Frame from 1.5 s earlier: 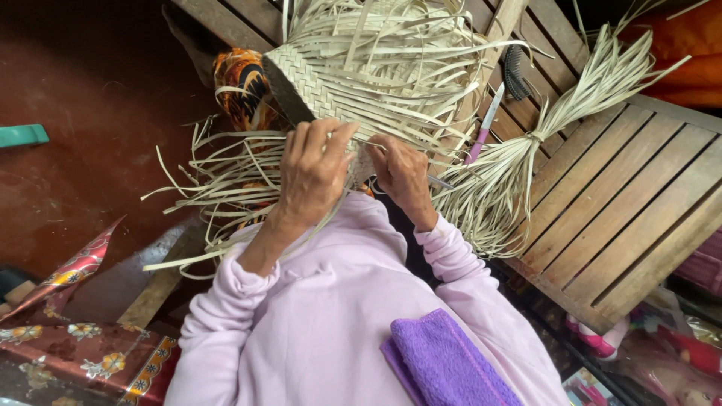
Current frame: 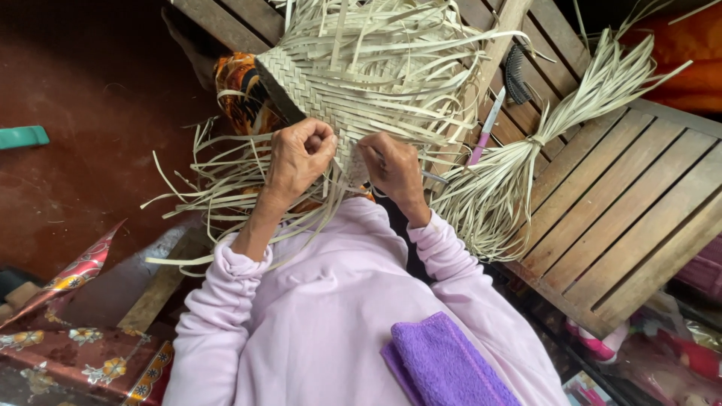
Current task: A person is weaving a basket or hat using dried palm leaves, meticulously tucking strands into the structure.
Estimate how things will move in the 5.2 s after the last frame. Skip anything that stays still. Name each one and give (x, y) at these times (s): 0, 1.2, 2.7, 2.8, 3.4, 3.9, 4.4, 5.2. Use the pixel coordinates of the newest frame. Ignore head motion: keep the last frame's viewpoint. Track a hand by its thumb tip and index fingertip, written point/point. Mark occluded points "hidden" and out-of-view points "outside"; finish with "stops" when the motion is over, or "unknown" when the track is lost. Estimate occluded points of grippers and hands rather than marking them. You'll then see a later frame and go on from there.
partly woven palm leaf basket: (359, 79) (359, 76) (361, 86) (360, 89) (357, 87) (359, 87) (360, 90) (358, 93)
thin metal weaving tool: (431, 176) hidden (433, 201) (432, 202) (427, 210) (432, 215) (437, 223) (421, 191)
left hand: (333, 140)/(331, 141) (338, 140)/(338, 142) (336, 133)/(311, 128) (340, 144)/(301, 132) (340, 146)/(323, 142) (362, 153)/(354, 150) (364, 152)/(355, 150) (351, 155)/(341, 160)
right hand: (362, 145)/(356, 144) (367, 151)/(365, 147) (383, 165)/(365, 156) (382, 167)/(363, 156) (380, 167)/(360, 154) (385, 173)/(362, 155) (398, 182)/(375, 161) (429, 181)/(430, 154)

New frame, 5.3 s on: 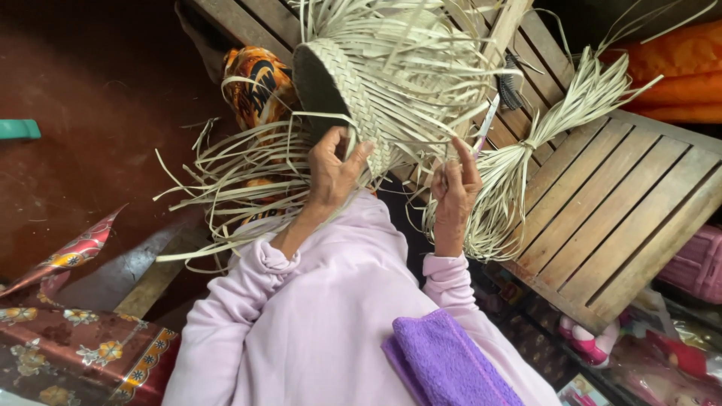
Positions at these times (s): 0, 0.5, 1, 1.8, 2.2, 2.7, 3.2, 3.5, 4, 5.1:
thin metal weaving tool: (428, 174) (419, 158) (419, 155) (450, 183) (448, 180) (444, 177) (441, 180) (449, 182) (471, 191) hidden
left hand: (369, 143)/(358, 144) (355, 129)/(335, 105) (365, 98)/(343, 110) (365, 107)/(349, 117) (336, 97)/(344, 127) (347, 166)/(355, 146) (371, 130)/(364, 143) (374, 122)/(367, 137) (369, 117)/(363, 132) (368, 115)/(358, 127)
right hand: (451, 161)/(456, 135) (400, 147)/(404, 142) (404, 147)/(409, 152) (438, 176)/(446, 184) (433, 174)/(439, 185) (432, 172)/(435, 179) (428, 174)/(433, 181) (437, 175)/(445, 185) (460, 183)/(467, 194) (397, 141)/(396, 140)

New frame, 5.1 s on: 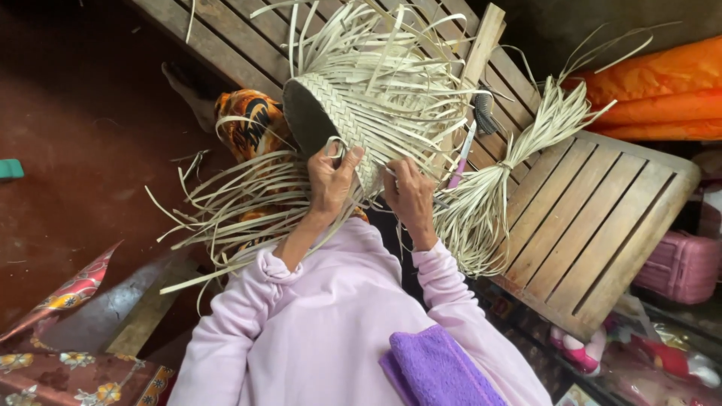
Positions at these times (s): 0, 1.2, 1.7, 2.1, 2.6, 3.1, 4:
thin metal weaving tool: hidden hidden hidden (464, 230) (440, 231) (396, 190) (389, 181)
left hand: (361, 147)/(352, 158) (352, 140)/(358, 147) (370, 152)/(358, 160) (361, 146)/(354, 152) (351, 142)/(348, 157) (354, 146)/(351, 167) (357, 151)/(350, 174)
right hand: (388, 169)/(387, 168) (413, 185)/(415, 190) (412, 189)/(413, 193) (428, 200)/(428, 203) (463, 190)/(453, 191) (410, 200)/(399, 186) (400, 184)/(385, 174)

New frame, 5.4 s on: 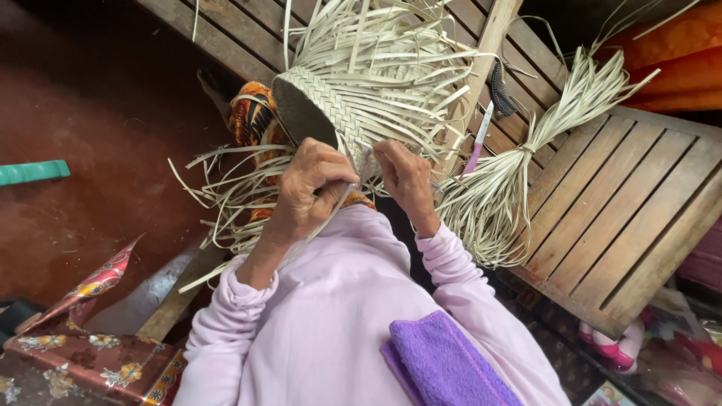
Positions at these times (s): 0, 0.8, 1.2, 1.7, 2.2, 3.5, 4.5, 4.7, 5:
thin metal weaving tool: (433, 184) (425, 191) (426, 195) (491, 171) (422, 210) hidden hidden hidden hidden
left hand: (354, 177)/(359, 181) (358, 156)/(358, 154) (367, 165)/(368, 165) (360, 173)/(358, 175) (365, 167)/(363, 152) (348, 153)/(348, 154) (342, 155)/(345, 153) (342, 157)/(345, 153) (349, 145)/(347, 155)
right hand: (378, 154)/(373, 153) (358, 166)/(339, 158) (371, 164)/(359, 159) (482, 139)/(454, 138) (363, 158)/(353, 167) (382, 169)/(381, 169) (379, 165)/(375, 162) stops

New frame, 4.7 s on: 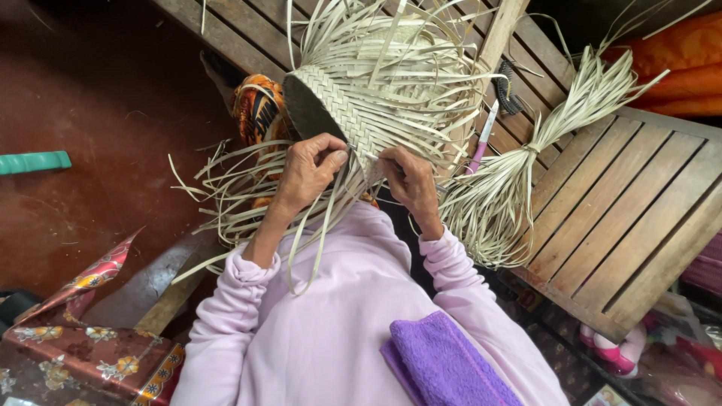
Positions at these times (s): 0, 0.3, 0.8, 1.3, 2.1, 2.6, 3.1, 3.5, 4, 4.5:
thin metal weaving tool: hidden hidden (433, 197) (438, 202) (437, 210) (442, 218) (446, 212) (449, 207) (454, 201) (444, 187)
left hand: (345, 153)/(347, 149) (352, 142)/(349, 152) (358, 143)/(347, 151) (361, 155)/(348, 162) (347, 161)/(342, 158) (359, 159)/(349, 158) (368, 167)/(363, 163) (366, 145)/(358, 157) (354, 149)/(351, 171) (352, 146)/(345, 175)
right hand: (381, 162)/(378, 158) (379, 164)/(376, 162) (373, 163)/(372, 159) (387, 174)/(372, 164) (393, 183)/(372, 163) (394, 186)/(373, 163) (406, 188)/(387, 166) (437, 218)/(423, 209) (400, 173)/(385, 163) (390, 165)/(373, 156)

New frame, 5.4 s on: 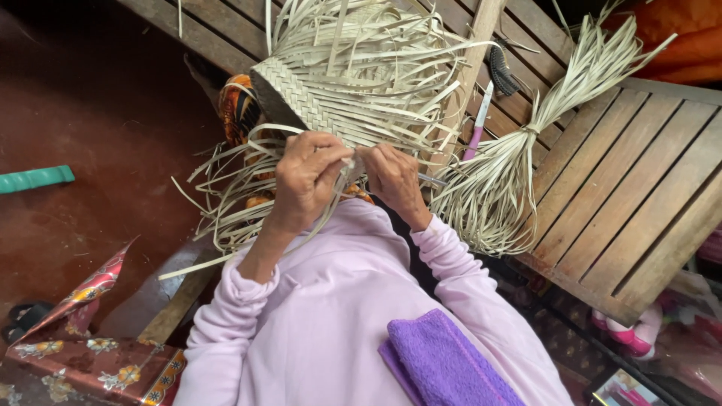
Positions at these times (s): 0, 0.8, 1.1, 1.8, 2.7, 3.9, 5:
partly woven palm leaf basket: (347, 83) (342, 81) (342, 83) (341, 81) (341, 78) (331, 75) (330, 74)
thin metal weaving tool: (426, 178) (420, 169) (418, 168) (418, 171) (420, 183) (409, 165) (404, 165)
left hand: (351, 158)/(355, 154) (324, 141)/(325, 142) (323, 143)/(326, 143) (327, 138)/(327, 140) (326, 145)/(322, 137) (313, 135)/(312, 135) (322, 129)/(318, 129)
right hand: (366, 156)/(363, 158) (355, 147)/(346, 145) (354, 150)/(348, 147) (353, 148)/(346, 143) (364, 157)/(347, 146) (343, 142)/(337, 140) (341, 139)/(333, 138)

